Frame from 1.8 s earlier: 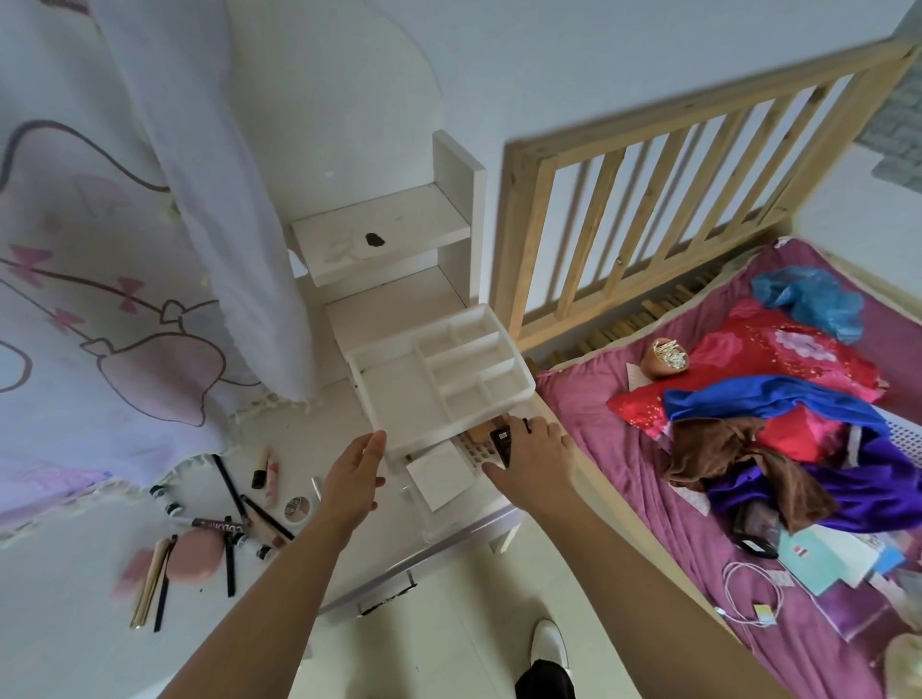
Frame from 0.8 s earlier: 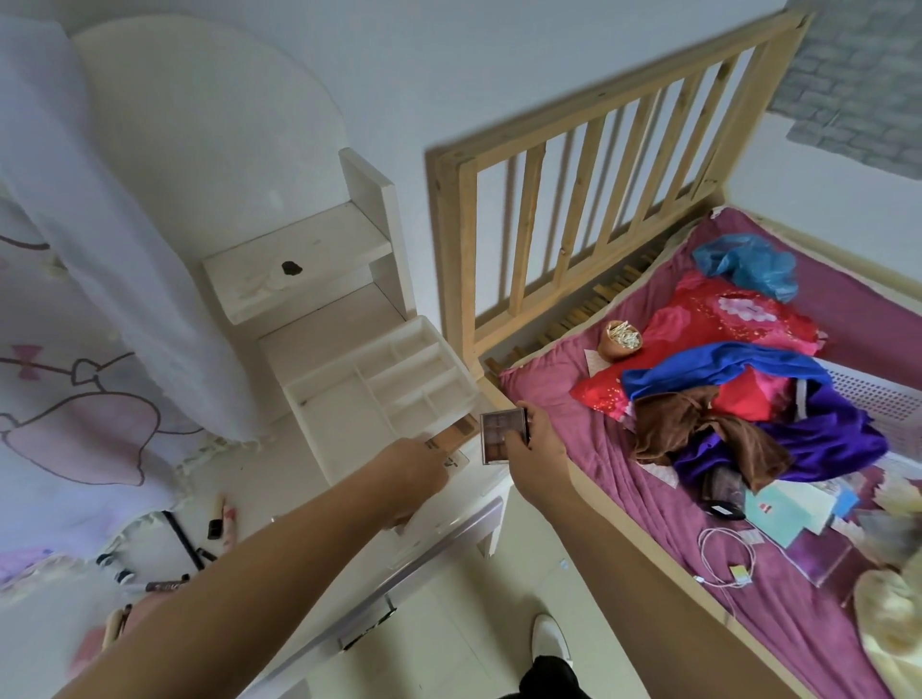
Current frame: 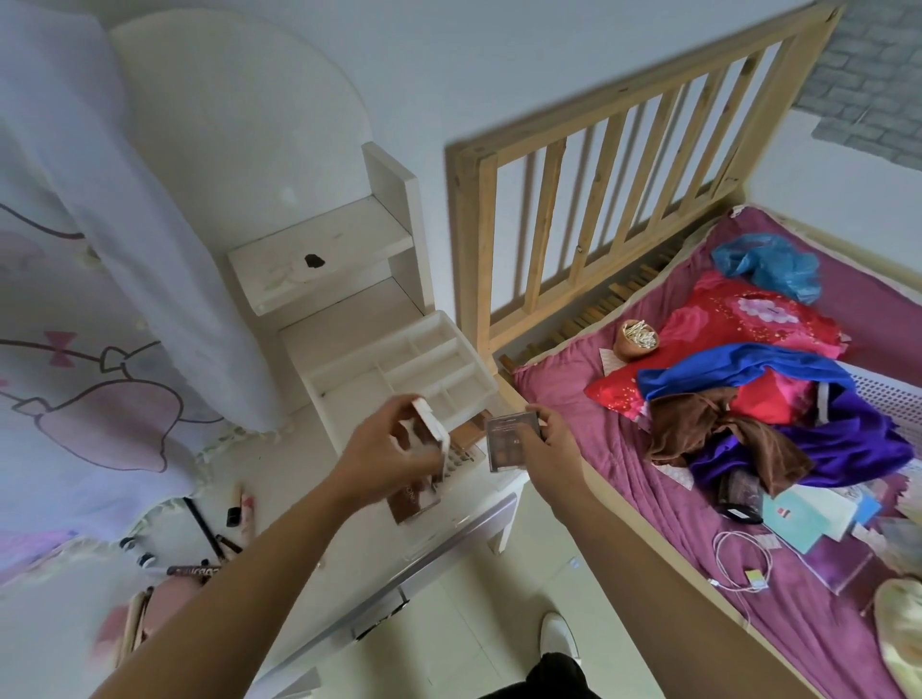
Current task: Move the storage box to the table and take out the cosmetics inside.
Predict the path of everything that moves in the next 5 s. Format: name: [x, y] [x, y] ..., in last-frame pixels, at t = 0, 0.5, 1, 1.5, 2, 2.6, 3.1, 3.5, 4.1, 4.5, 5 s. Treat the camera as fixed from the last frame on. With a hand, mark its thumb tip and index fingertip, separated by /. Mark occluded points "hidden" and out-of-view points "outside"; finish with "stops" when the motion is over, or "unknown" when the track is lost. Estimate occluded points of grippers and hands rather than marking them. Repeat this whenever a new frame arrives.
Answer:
dark nine-pan eyeshadow palette: [513, 441] [436, 490] [439, 485] [373, 525] [155, 597] [81, 614] [100, 618] [79, 615] stops
small square compact with white back: [428, 428] [340, 498] [320, 516] [276, 535] outside outside outside outside stops
flat pale lilac palette: [412, 500] [412, 500] [393, 507] [269, 544] [40, 630] outside outside stops
rose-gold square compact: [470, 431] [470, 431] [470, 431] [470, 431] [470, 431] [470, 431] [470, 431] [470, 431] [470, 431] [437, 444] [477, 429]
false eyelash box: [458, 458] [458, 458] [458, 458] [458, 458] [458, 458] [458, 458] [458, 458] [458, 458] [458, 458] [411, 487] [443, 462]
left hand: [446, 460]/[432, 406] [360, 471]/[343, 481] [331, 486]/[320, 518] [253, 554]/[255, 546] outside outside outside [6, 576]/[10, 558] [343, 512]/[325, 488] [366, 514]/[362, 508] [436, 500]/[420, 464]
right hand: [519, 424]/[521, 407] [401, 481]/[430, 472] [400, 476]/[411, 475] [312, 515]/[324, 531] [57, 606]/[87, 612] [13, 609]/[39, 609] [50, 610]/[66, 581] [91, 503]/[95, 501] [432, 469]/[443, 440] [447, 460]/[456, 447] [495, 436]/[490, 421]

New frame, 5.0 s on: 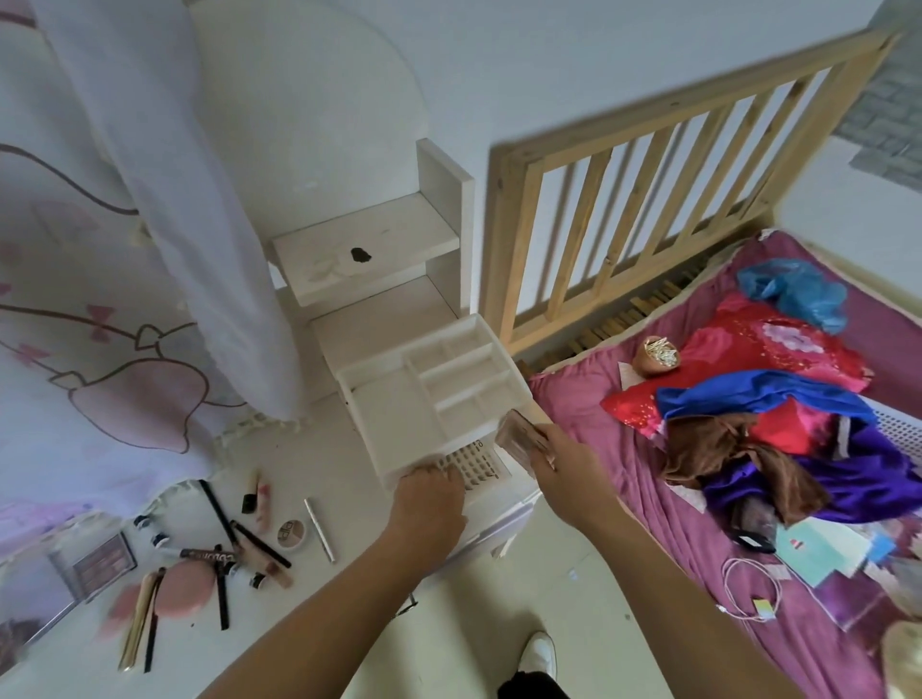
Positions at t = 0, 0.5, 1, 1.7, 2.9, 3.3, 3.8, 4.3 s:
rose-gold square compact: [523, 440] [548, 434] [537, 392] [55, 651] [56, 675] stops
false eyelash box: [470, 466] [482, 452] [419, 403] outside outside stops
translucent plastic drawer: [483, 478] [483, 478] [483, 478] [483, 478] [483, 478] [460, 479] [462, 465] [460, 452]
left hand: [465, 505]/[451, 466] [452, 510]/[452, 480] [388, 391]/[394, 404] outside outside [298, 519]/[288, 463] [377, 483]/[390, 445] [403, 497]/[407, 471]
right hand: [533, 448]/[527, 431] [559, 436]/[562, 417] [557, 380]/[545, 382] [116, 619]/[109, 631] [126, 568]/[132, 548] [460, 480]/[508, 468] [498, 459]/[493, 458] [506, 479]/[492, 475]

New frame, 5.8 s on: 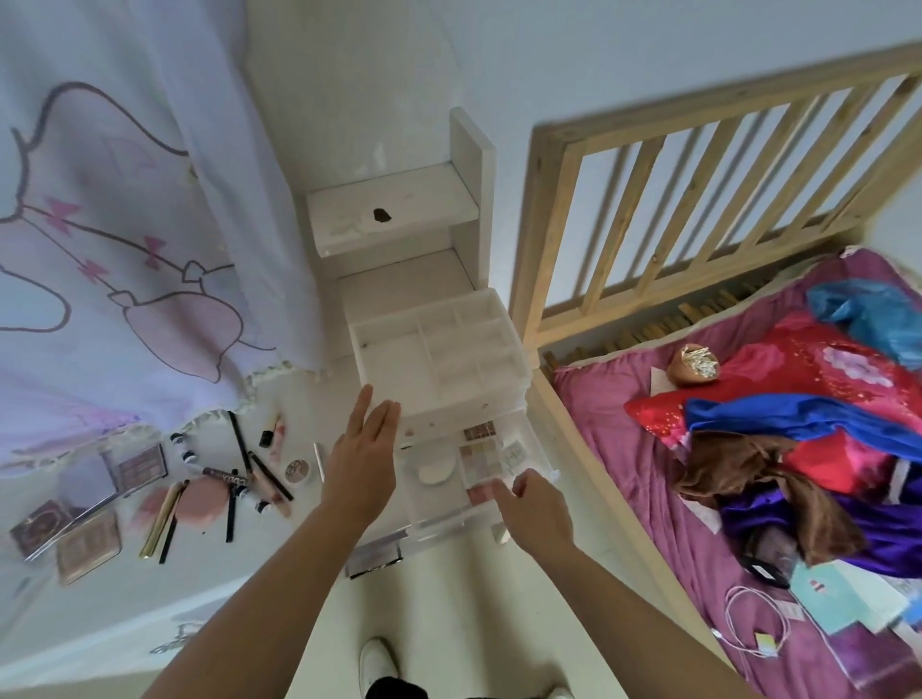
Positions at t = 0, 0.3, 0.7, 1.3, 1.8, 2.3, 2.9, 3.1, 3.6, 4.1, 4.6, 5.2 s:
round powder jar: [434, 466] [434, 466] [434, 466] [434, 466] [431, 464] [422, 464] [437, 474] [445, 477] [391, 464] [134, 592] outside outside
small brown eyeshadow palette: [478, 429] [478, 429] [471, 438] [460, 450] [462, 448] [475, 431] [504, 433] [516, 437] [497, 406] [278, 478] [122, 484] [83, 462]
small clear makeup palette: [483, 460] hidden hidden hidden hidden hidden [511, 479] [523, 485] [500, 457] [303, 499] [199, 494] [112, 490]
left hand: [369, 457]/[387, 415] [358, 476]/[386, 414] [357, 456]/[387, 396] [403, 489]/[416, 468] [414, 488]/[421, 464] [405, 483]/[411, 461] [429, 486]/[450, 434] [450, 495]/[455, 453] [414, 499]/[389, 436] [176, 590]/[87, 565] [42, 554]/outside [2, 495]/outside
right hand: [496, 478]/[512, 498] [458, 486]/[471, 428] [455, 469]/[467, 442] [462, 458]/[486, 439] [448, 475]/[468, 431] [454, 444]/[484, 439] [493, 446]/[505, 452] [506, 447]/[516, 446] [483, 429]/[508, 383] [266, 518]/[269, 464] [81, 507]/[115, 471] [68, 465]/[84, 454]

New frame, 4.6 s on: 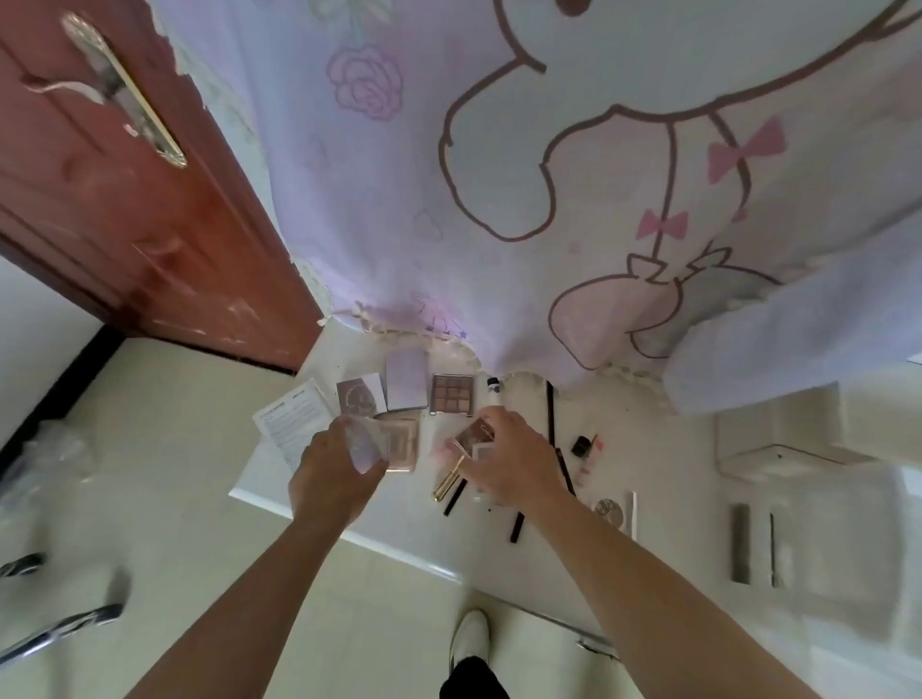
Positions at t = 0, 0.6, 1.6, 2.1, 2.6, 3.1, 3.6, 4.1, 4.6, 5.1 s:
round powder jar: [360, 444] [325, 342] [372, 352] stops
small brown eyeshadow palette: [474, 437] [413, 361] [454, 375] stops
small clear makeup palette: [531, 493] [416, 395] [467, 433] stops
small pink blush compact: outside outside outside outside outside outside outside outside [563, 463] [421, 378]
left hand: [388, 456]/[348, 422] [353, 357]/[319, 348] [690, 479]/[666, 447] outside outside [759, 698]/[756, 688] [748, 686]/[737, 687] [695, 649]/[677, 605] [445, 536]/[425, 489] [381, 547]/[413, 490]
right hand: [448, 448]/[472, 420] [412, 367]/[424, 363] [863, 620]/[854, 621] outside/[907, 687] outside outside outside outside [562, 454]/[549, 473] [430, 379]/[426, 396]

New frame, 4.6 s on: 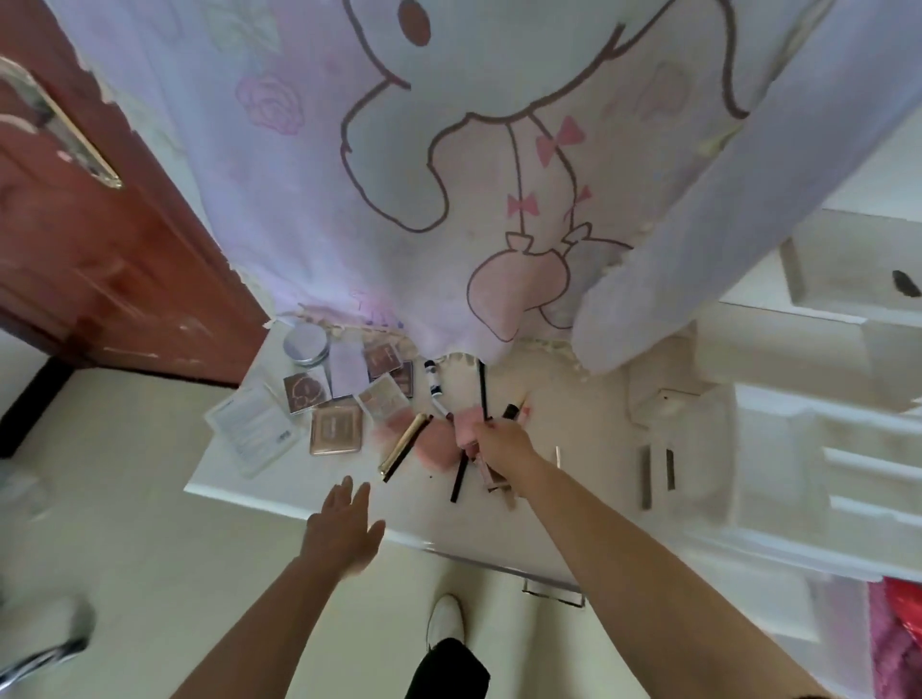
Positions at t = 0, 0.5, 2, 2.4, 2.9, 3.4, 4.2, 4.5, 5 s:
translucent plastic drawer: [778, 605] hidden [734, 604] [748, 550] [758, 550] stops
translucent plastic drawer: hidden hidden hidden hidden [706, 552] [686, 554] [701, 576] [705, 577] [722, 595]
small pink blush compact: [470, 428] [350, 375] [408, 408] stops
left hand: [382, 516]/[363, 477] [324, 537]/[354, 482] [652, 582]/[650, 588] [663, 541]/[669, 539] [660, 564]/[659, 527] [647, 560]/[646, 525] [659, 640]/[630, 581] [648, 646]/[628, 582] [641, 662]/[638, 608]
right hand: [479, 427]/[472, 447] [361, 377]/[360, 394] [813, 644]/[796, 639] [796, 567]/[774, 556] [786, 590]/[819, 553] [763, 587]/[791, 549] [778, 671]/[798, 623] [797, 669]/[800, 625] [700, 613]/[705, 568]

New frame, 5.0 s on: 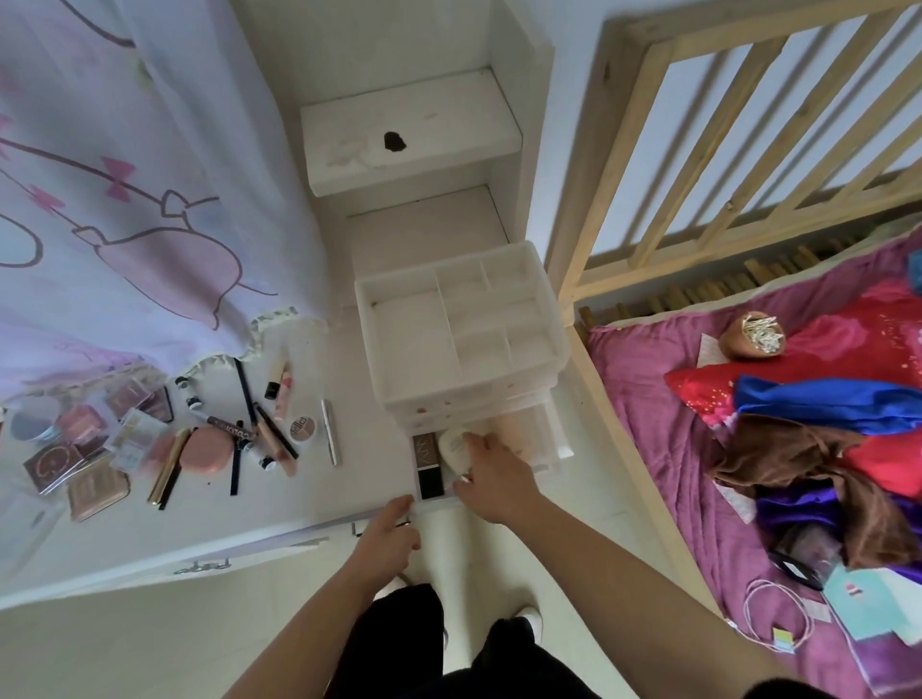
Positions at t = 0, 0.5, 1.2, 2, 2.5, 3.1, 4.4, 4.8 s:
foundation bottle with black cap: [428, 466] [401, 442] [450, 428] [309, 494] [123, 402] [201, 308] [242, 335] [242, 335]
white oval bottle with gold cap: [457, 450] [470, 443] [525, 450] [422, 468] [279, 406] [257, 312] [278, 327] [278, 327]
left hand: [412, 540]/[415, 497] [416, 476]/[414, 451] [463, 467]/[449, 418] [330, 475]/[305, 457] [190, 404]/[175, 393] [238, 331]/[238, 308] [421, 479]/[421, 481] [418, 466]/[415, 475]
right hand: [459, 478]/[466, 439] [483, 449]/[493, 463] [541, 448]/[538, 471] [445, 456]/[441, 480] [308, 400]/[311, 412] [269, 323]/[287, 325] [507, 468]/[533, 436] [500, 445]/[531, 429]

